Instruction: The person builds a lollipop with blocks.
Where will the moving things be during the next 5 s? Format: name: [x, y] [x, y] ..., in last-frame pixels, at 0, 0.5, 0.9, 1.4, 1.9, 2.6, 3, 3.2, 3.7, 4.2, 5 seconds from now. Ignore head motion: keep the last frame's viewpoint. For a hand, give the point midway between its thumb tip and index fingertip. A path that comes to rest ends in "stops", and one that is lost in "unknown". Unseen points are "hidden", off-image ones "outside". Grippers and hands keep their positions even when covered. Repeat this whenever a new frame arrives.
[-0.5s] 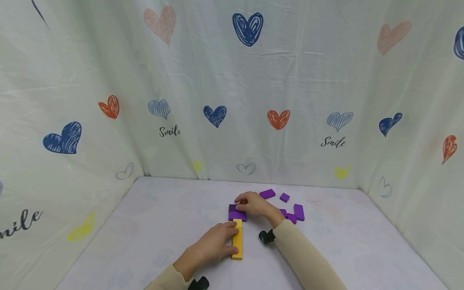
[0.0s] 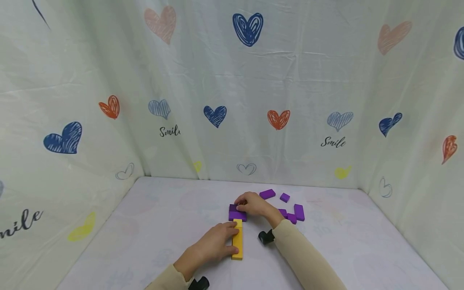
purple rectangular block: [282, 212] [282, 212] [282, 212] [282, 212] [282, 212] [282, 212] [282, 212] [282, 212] [277, 214] [274, 213] [268, 213]
right hand: [233, 208] [230, 207] [230, 208] [232, 205] [247, 201] [265, 202] [272, 206] [273, 209] [274, 214] [271, 215] [267, 216]

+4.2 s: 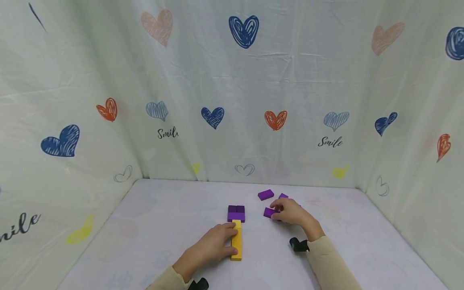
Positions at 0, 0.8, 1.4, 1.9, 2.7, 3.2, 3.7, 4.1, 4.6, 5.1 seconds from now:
purple rectangular block: [271, 213] [265, 213] [265, 214] [261, 213] [253, 209] [249, 207] stops
right hand: [270, 215] [265, 216] [265, 218] [260, 217] [252, 213] [248, 211] stops

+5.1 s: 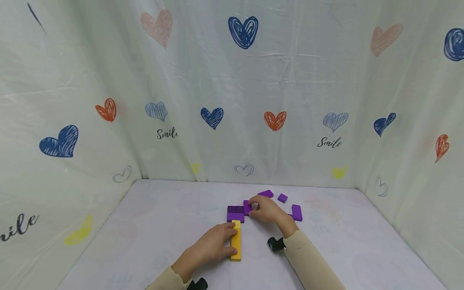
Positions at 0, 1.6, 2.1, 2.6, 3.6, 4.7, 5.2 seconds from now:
purple rectangular block: [265, 194] [265, 194] [265, 194] [265, 194] [265, 194] [253, 193] [241, 193]
right hand: [247, 211] [247, 212] [249, 212] [255, 211] [267, 203] [251, 194] [239, 195]

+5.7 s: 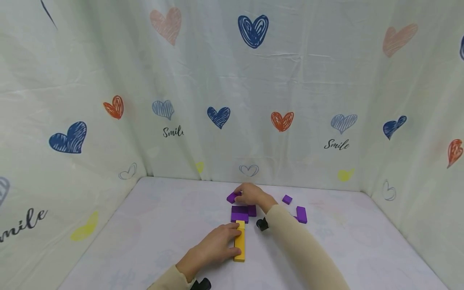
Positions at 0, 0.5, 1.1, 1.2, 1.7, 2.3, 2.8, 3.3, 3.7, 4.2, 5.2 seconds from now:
purple rectangular block: [234, 197] [234, 196] [234, 196] [234, 196] [234, 196] [234, 196] [231, 198] [226, 202] [227, 204] stops
left hand: [240, 247] [240, 246] [237, 238] [234, 230] [228, 200] [231, 198] [228, 201] [223, 205] [223, 207] stops
right hand: [232, 198] [241, 198] [251, 209] [252, 210] unknown

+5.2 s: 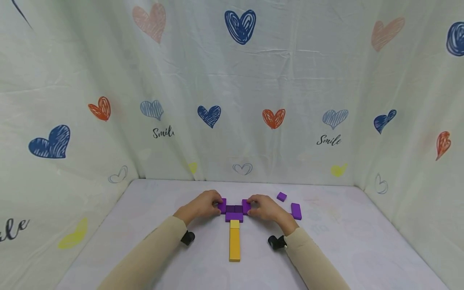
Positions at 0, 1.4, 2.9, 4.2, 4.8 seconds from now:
small purple square block: hidden hidden [290, 216] [272, 208] [258, 198]

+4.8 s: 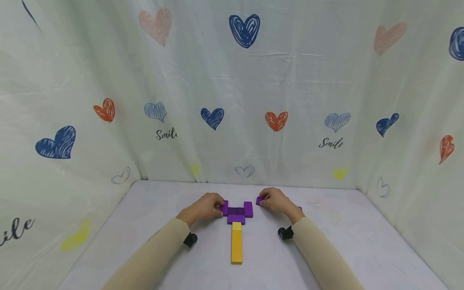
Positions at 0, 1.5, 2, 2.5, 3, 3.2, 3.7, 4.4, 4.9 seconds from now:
small purple square block: [260, 201] [232, 202] stops
right hand: [258, 202] [229, 203] [229, 204] [229, 204] [232, 201] [236, 201] [254, 199] [276, 195] [278, 197]

